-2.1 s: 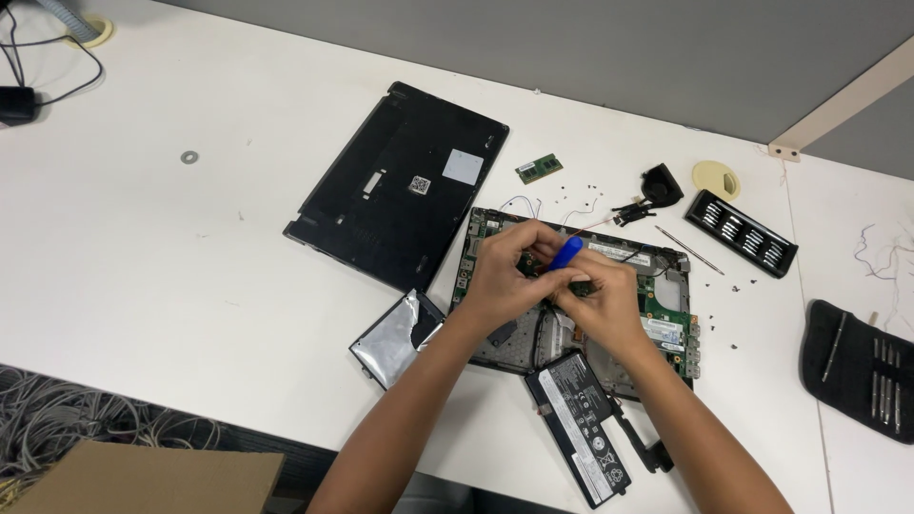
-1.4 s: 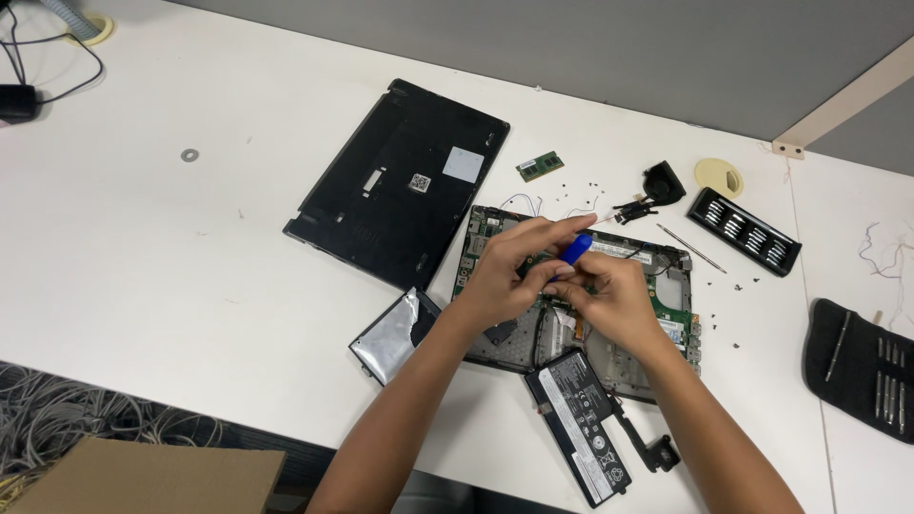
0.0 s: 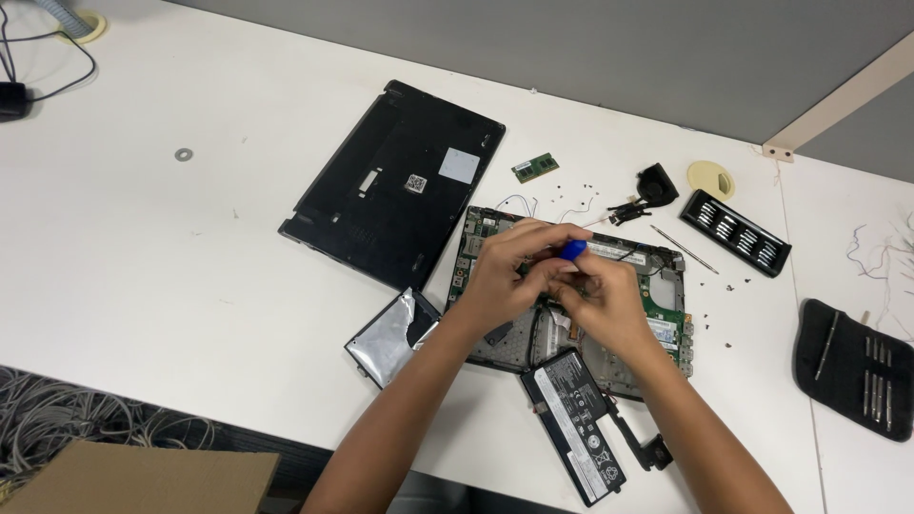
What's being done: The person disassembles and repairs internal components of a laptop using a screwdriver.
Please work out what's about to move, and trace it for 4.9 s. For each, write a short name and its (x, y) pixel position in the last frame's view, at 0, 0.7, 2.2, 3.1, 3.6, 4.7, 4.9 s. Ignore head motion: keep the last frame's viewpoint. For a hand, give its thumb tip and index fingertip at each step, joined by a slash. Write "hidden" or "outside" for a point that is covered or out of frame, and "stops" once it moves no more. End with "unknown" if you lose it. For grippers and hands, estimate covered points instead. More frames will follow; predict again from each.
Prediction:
left hand: (559, 262)/(584, 233) (572, 255)/(587, 218) (578, 269)/(588, 236) (576, 263)/(574, 229) (569, 256)/(584, 219) (581, 266)/(577, 232) (576, 262)/(597, 223)
right hand: (556, 288)/(554, 272) (560, 281)/(551, 265) (559, 282)/(553, 253) (554, 283)/(552, 261) (568, 285)/(555, 247) (553, 279)/(546, 254) (558, 283)/(548, 264)

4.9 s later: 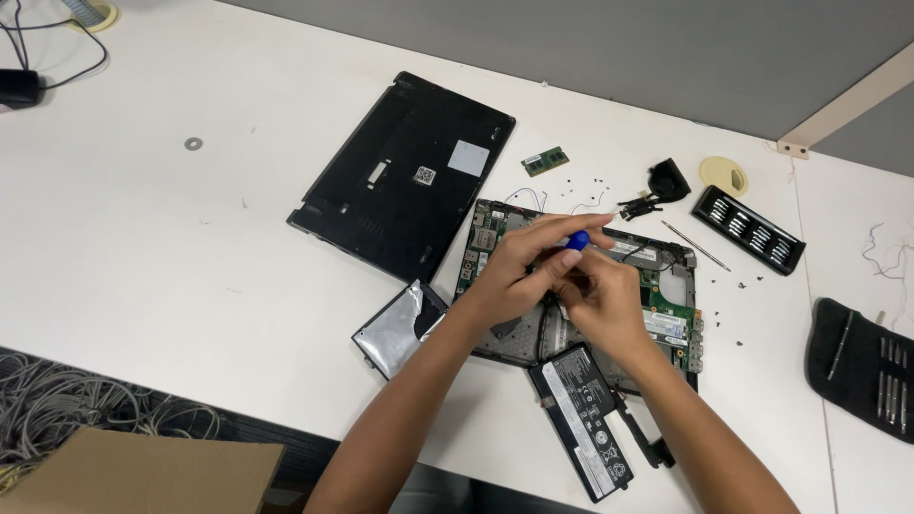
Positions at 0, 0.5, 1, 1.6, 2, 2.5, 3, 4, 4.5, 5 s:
left hand: (581, 259)/(603, 219) (583, 268)/(575, 231) (574, 260)/(586, 225) (572, 252)/(592, 218) (574, 260)/(588, 234) (568, 255)/(590, 228) (584, 268)/(603, 234) (573, 258)/(587, 220) (571, 265)/(585, 225) (564, 255)/(576, 210)
right hand: (563, 280)/(554, 261) (558, 279)/(562, 251) (557, 282)/(562, 254) (570, 273)/(568, 250) (563, 273)/(568, 240) (566, 276)/(567, 244) (566, 275)/(568, 254) (558, 278)/(557, 243) (556, 276)/(552, 251) (556, 273)/(555, 232)

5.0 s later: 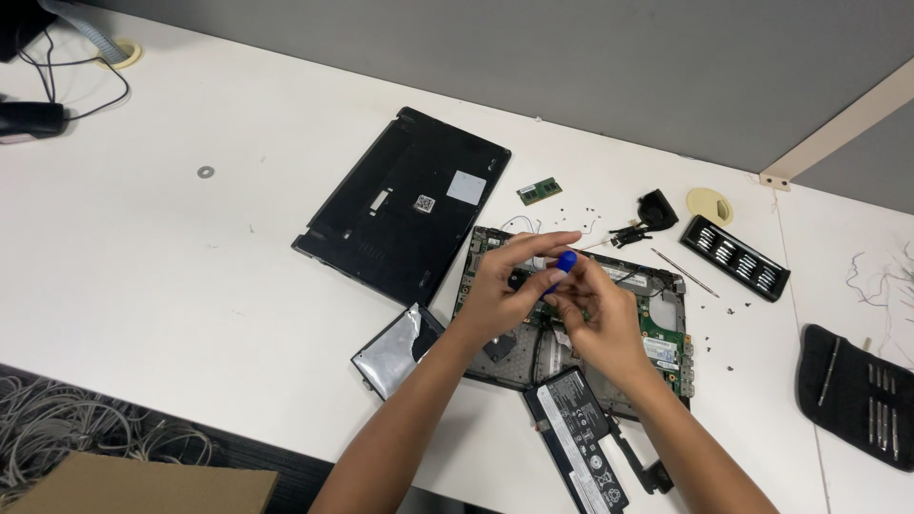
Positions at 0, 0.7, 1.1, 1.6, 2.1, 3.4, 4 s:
left hand: (563, 278)/(574, 236) (567, 283)/(575, 248) (560, 271)/(578, 247) (565, 277)/(574, 236) (561, 283)/(580, 258) (573, 291)/(573, 256) (564, 282)/(581, 241)
right hand: (555, 296)/(555, 256) (555, 309)/(549, 270) (553, 303)/(557, 266) (563, 307)/(553, 259) (552, 296)/(562, 275) (543, 311)/(548, 276) (548, 307)/(546, 275)

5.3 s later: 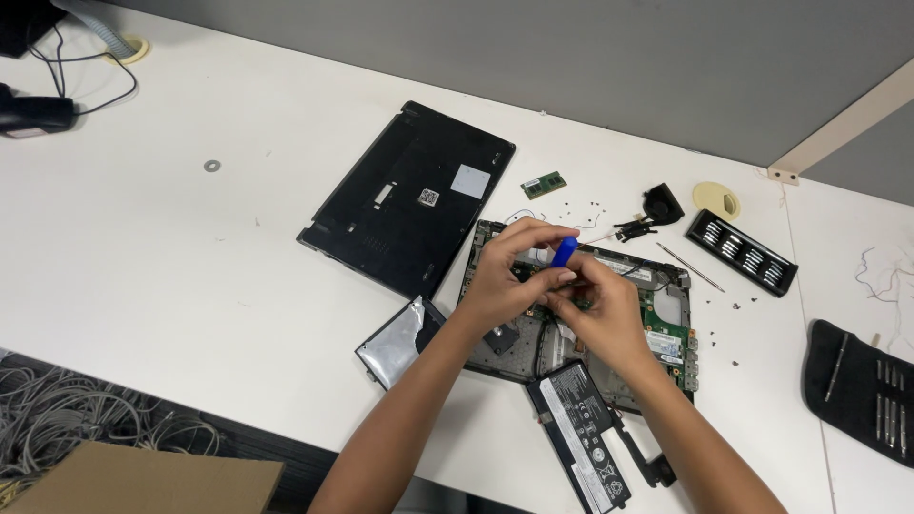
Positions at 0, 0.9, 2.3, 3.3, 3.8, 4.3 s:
blue-handled screwdriver: (560, 261) (564, 254) (525, 244) (522, 247) (520, 240) (521, 238)
left hand: (570, 274)/(575, 235) (566, 263)/(569, 223) (536, 232)/(536, 212) (527, 233)/(536, 244) (527, 228)/(539, 234) (526, 226)/(539, 230)
right hand: (550, 297)/(552, 263) (556, 288)/(557, 262) (543, 318)/(542, 318) (543, 323)/(541, 314) (539, 322)/(541, 311) (532, 315)/(540, 304)

